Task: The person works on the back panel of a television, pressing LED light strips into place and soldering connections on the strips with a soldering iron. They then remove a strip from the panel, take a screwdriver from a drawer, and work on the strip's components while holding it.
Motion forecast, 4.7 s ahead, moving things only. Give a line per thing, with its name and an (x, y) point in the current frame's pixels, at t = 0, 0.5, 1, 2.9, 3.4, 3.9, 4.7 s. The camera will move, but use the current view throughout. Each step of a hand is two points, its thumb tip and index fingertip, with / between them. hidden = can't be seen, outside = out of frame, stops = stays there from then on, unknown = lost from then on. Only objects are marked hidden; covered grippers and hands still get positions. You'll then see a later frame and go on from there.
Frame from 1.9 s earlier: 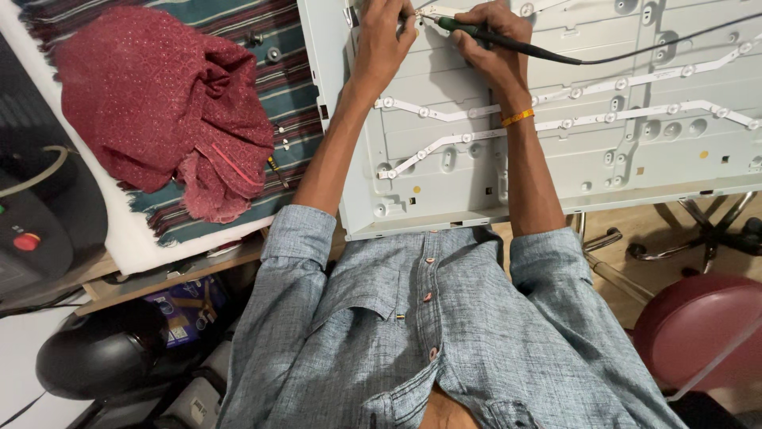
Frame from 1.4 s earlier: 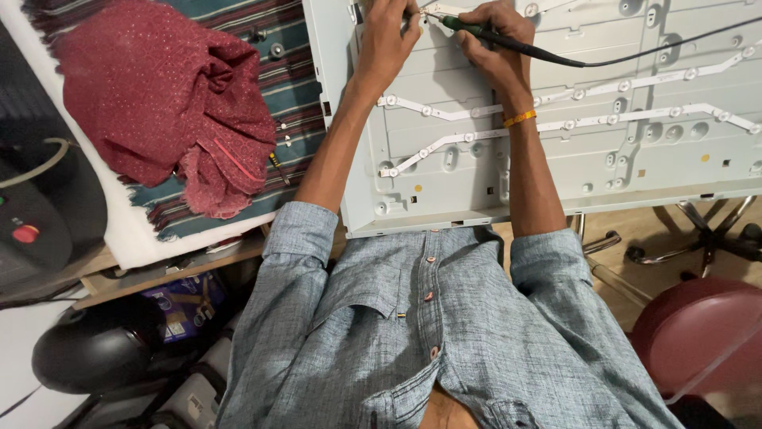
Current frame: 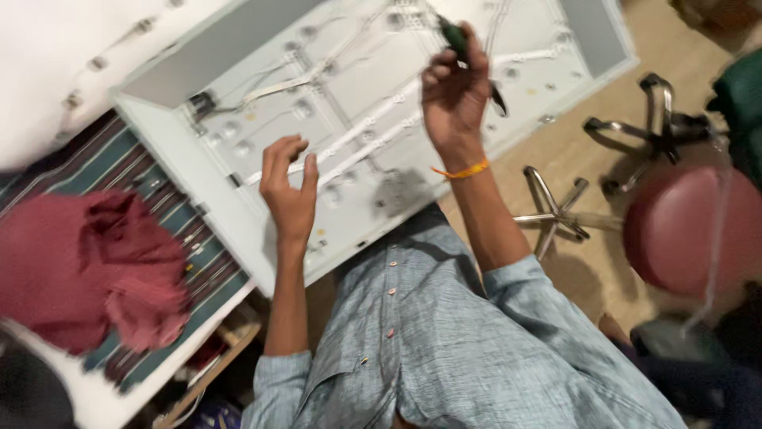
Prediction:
green-handled soldering iron: (462, 50) hidden hidden outside outside outside outside
left hand: (312, 157)/(306, 145) (511, 156)/(509, 142) (643, 102)/(643, 85) unknown

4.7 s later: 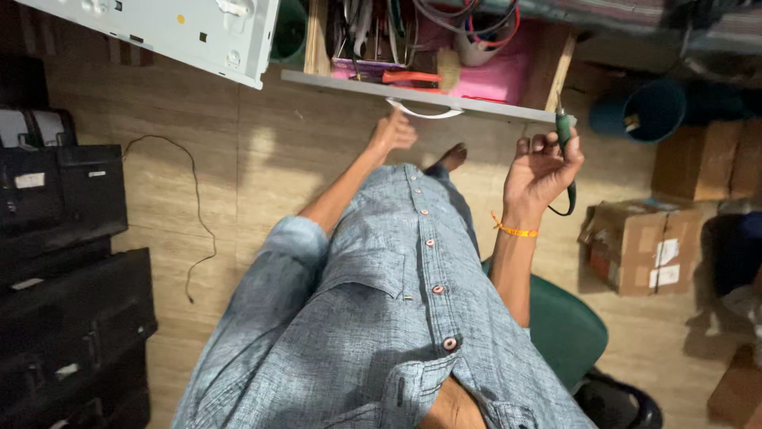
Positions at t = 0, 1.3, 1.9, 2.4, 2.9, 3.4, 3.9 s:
green-handled soldering iron: (564, 136) (490, 180) (506, 151) (663, 73) outside outside outside
blue solder wire spool: hidden hidden (444, 49) (434, 75) (400, 97) (47, 16) outside
left hand: (400, 98)/(418, 119) (459, 51)/(455, 49) (451, 52)/(445, 50) (422, 71)/(427, 67) (389, 97)/(393, 92) (39, 30)/(27, 16) outside
right hand: (577, 144)/(568, 132) (492, 174)/(489, 167) (510, 144)/(506, 136) (670, 75)/(669, 63) outside outside outside

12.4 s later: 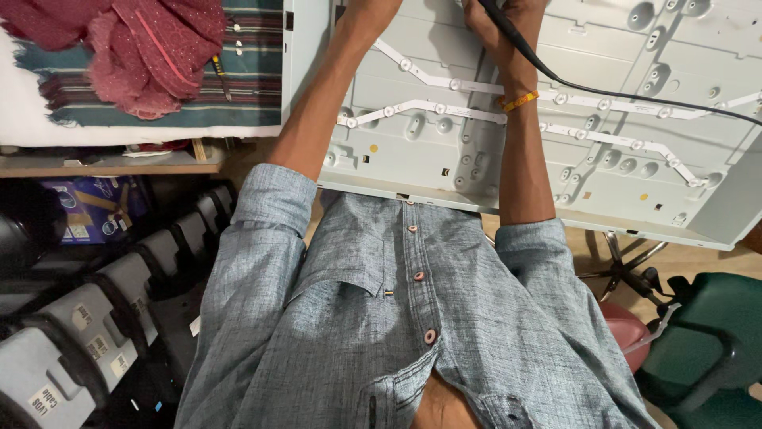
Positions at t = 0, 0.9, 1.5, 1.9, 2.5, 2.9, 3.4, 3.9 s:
green-handled soldering iron: (495, 14) (545, 5) (513, 66) (535, 65) (553, 85) (574, 75) (594, 97) (553, 127)
blue solder wire spool: hidden hidden (341, 104) (356, 109) (363, 93) (320, 65) (342, 68) (363, 76)
white LED strip: (560, 98) (560, 98) (560, 98) (614, 98) (605, 102) (622, 114) (579, 145) (558, 166)
right hand: outside/(476, 11) outside (509, 82)/(505, 74) (526, 87)/(525, 74) (544, 105)/(544, 92) (563, 95)/(556, 91) (561, 114)/(584, 108) (537, 154)/(549, 136)

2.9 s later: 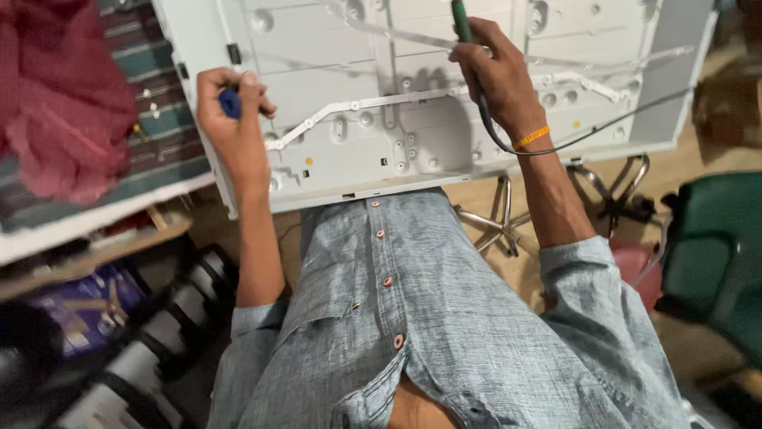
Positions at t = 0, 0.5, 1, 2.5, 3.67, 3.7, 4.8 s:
green-handled soldering iron: (466, 38) (485, 50) (469, 91) (364, 41) (388, 74) (388, 74) (383, 84)
blue solder wire spool: (231, 102) (255, 100) (278, 101) (309, 101) hidden hidden (318, 107)
white LED strip: (518, 57) (489, 97) (485, 124) (467, 129) (460, 121) (460, 121) (459, 85)
left hand: (252, 77)/(245, 84) (278, 80)/(270, 85) (298, 78)/(288, 79) (326, 92)/(316, 88) unknown
right hand: (464, 59)/(457, 57) (466, 75)/(479, 62) (467, 120)/(467, 99) (357, 73)/(367, 63) (385, 93)/(383, 90) (387, 93)/(383, 91) (385, 96)/(382, 69)

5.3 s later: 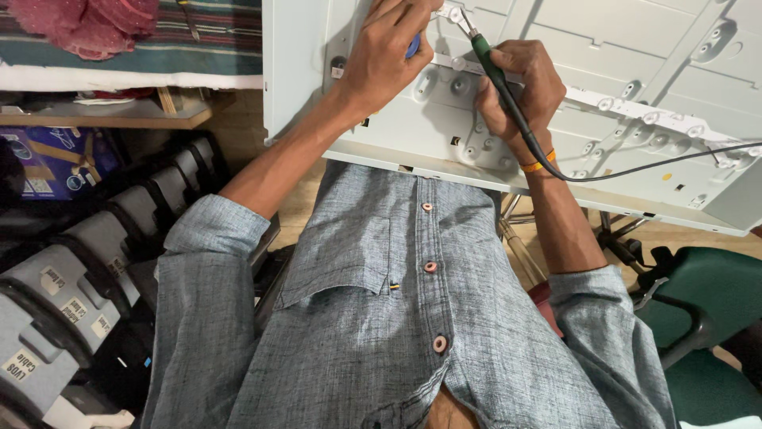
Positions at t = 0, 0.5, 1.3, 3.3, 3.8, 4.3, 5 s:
green-handled soldering iron: (492, 68) (485, 67) (500, 49) hidden hidden hidden outside
blue solder wire spool: (412, 46) (410, 44) (412, 26) hidden hidden hidden hidden
white LED strip: (604, 105) (603, 103) (614, 98) (629, 126) stops
left hand: (419, 34)/outside (419, 32)/(434, 1) (422, 23)/outside (635, 146)/(638, 134) (562, 168)/(555, 163) (573, 173)/(565, 167) (587, 174)/(575, 165)
right hand: (483, 75)/(499, 58) (476, 74)/(491, 58) (496, 57)/(508, 38) unknown

